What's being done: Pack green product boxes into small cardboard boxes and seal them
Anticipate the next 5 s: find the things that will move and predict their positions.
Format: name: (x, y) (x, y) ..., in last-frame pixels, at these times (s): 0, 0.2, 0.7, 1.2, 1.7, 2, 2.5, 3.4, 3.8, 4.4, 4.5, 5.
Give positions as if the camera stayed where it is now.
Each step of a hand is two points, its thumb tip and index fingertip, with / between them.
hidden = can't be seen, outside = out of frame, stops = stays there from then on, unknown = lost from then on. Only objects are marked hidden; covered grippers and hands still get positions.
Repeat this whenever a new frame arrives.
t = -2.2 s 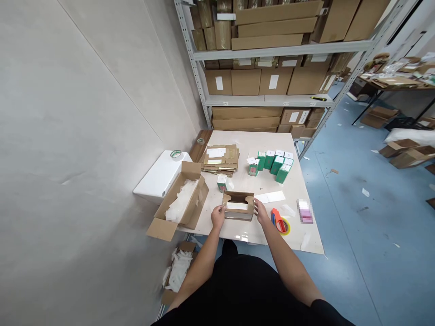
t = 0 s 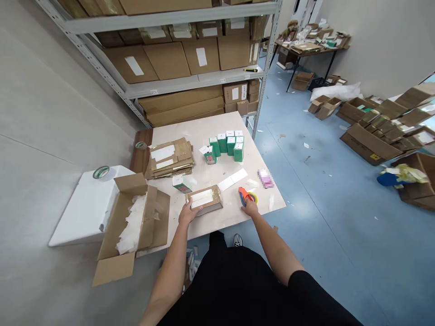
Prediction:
small cardboard box: (205, 200) (205, 200) (205, 201) (205, 201) (208, 199) (212, 199) (212, 202) (214, 199) (214, 204) (216, 205) (216, 205) (212, 205)
orange and blue tape dispenser: (247, 197) (247, 199) (251, 189) (236, 176) (221, 186) (231, 184) (224, 191) (225, 190) (226, 187) (221, 195) stops
left hand: (201, 207)/(191, 199) (202, 207)/(191, 199) (202, 207)/(191, 198) (202, 208)/(192, 199) (205, 203)/(195, 193) (206, 204)/(199, 192) (204, 207)/(197, 197) (208, 207)/(206, 189) (207, 212)/(204, 194) (215, 208)/(212, 197) (214, 209)/(212, 198) (219, 214)/(219, 208)
right hand: (241, 206)/(244, 201) (240, 206)/(242, 200) (251, 197)/(250, 193) (238, 186)/(239, 182) (225, 194)/(227, 192) (234, 193)/(237, 190) (229, 198)/(231, 195) (229, 196)/(232, 194) (230, 195)/(233, 192) (226, 201)/(229, 198) stops

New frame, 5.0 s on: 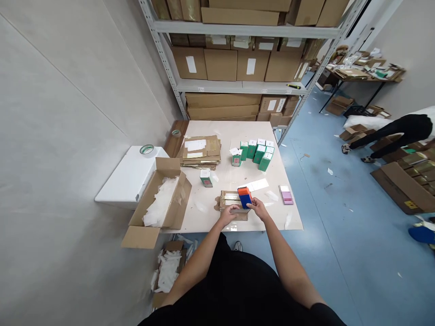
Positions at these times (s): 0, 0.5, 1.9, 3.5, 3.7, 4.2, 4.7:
orange and blue tape dispenser: (245, 197) (245, 197) (239, 201) (241, 195) (241, 196) (245, 195) (253, 198)
left hand: (238, 215)/(239, 209) (235, 216)/(239, 209) (205, 186)/(203, 187) unknown
right hand: (247, 204)/(249, 203) (247, 205)/(249, 204) (245, 207)/(244, 204) (243, 193)/(247, 197) (243, 193)/(247, 197) (247, 194)/(253, 195) (254, 195)/(261, 198)

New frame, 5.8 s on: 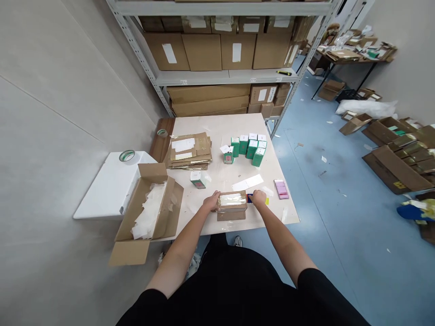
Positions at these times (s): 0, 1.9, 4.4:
orange and blue tape dispenser: (256, 198) (264, 206) (264, 206)
left hand: (218, 212)/(221, 193) (216, 192)/(214, 193) (221, 210)/(221, 209)

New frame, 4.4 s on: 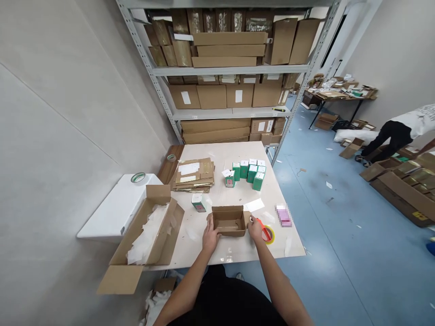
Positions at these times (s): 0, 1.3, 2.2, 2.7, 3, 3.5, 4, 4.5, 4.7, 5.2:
small cardboard box: (229, 221) (183, 258) (183, 252) (184, 256) (184, 260) (181, 251) (211, 222) (224, 216) (222, 217) (220, 217)
white padding scraps: hidden hidden hidden hidden (135, 234) (157, 248) (207, 225) (222, 213) (215, 213) (207, 212)
left hand: (220, 235)/(221, 234) (177, 283)/(180, 281) (180, 279)/(180, 278) (183, 282)/(182, 281) (184, 282)/(184, 281) (181, 269)/(183, 268) (208, 238)/(209, 237) (219, 229)/(221, 226) (209, 223)/(214, 217) (192, 200)/(190, 195)

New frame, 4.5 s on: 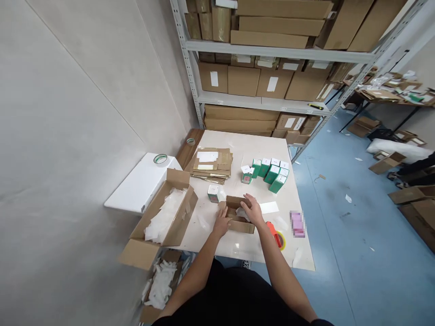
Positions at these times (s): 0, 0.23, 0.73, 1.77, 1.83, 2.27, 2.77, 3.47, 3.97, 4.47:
small cardboard box: (239, 215) (237, 214) (235, 214) (235, 214) (235, 214) (235, 214) (238, 215) (241, 214) (242, 215) (221, 222)
green product box: (214, 194) (214, 194) (212, 194) (223, 190) (225, 191) (239, 206) (238, 212) (241, 212) (241, 216) (221, 226)
white padding scraps: (241, 213) (232, 211) (224, 208) (224, 208) (224, 208) hidden hidden hidden hidden hidden
left hand: (231, 224)/(233, 221) (222, 216)/(227, 211) (208, 190)/(206, 184) (204, 187)/(205, 179) (208, 189)/(209, 182) (224, 208)/(226, 201) (228, 223)/(230, 211) (229, 221)/(229, 202) (233, 229)/(232, 224) (217, 238)/(218, 240)
right hand: (242, 202)/(242, 195) (231, 197)/(232, 192) (218, 190)/(216, 187) (229, 194)/(233, 190) (232, 195)/(237, 190) (247, 209)/(256, 203) (253, 204)/(258, 196) (265, 211)/(264, 203) (257, 212)/(255, 204) (221, 216)/(220, 206)

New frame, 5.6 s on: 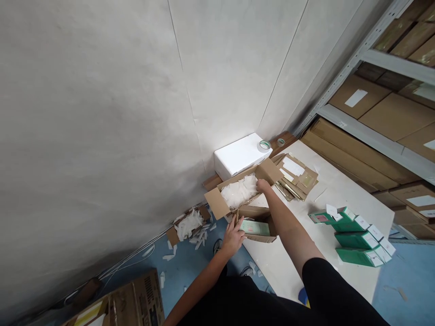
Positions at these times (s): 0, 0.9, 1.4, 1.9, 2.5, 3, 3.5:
small cardboard box: (256, 225) (284, 227) (288, 242) (285, 244) (282, 240) (286, 237) (286, 240)
green product box: (255, 228) (285, 235) (291, 250) (289, 248) (286, 244) hidden hidden
white padding scraps: hidden (289, 233) (299, 246) (297, 243) (294, 235) stops
left hand: (244, 236)/(244, 239) (272, 238)/(271, 239) (274, 242)/(275, 243) unknown
right hand: (259, 188)/(258, 188) (290, 239)/(289, 229) (311, 262)/(310, 250) (306, 268)/(310, 258) (284, 268)/(293, 253) (295, 256)/(298, 261) (294, 257)/(303, 263)

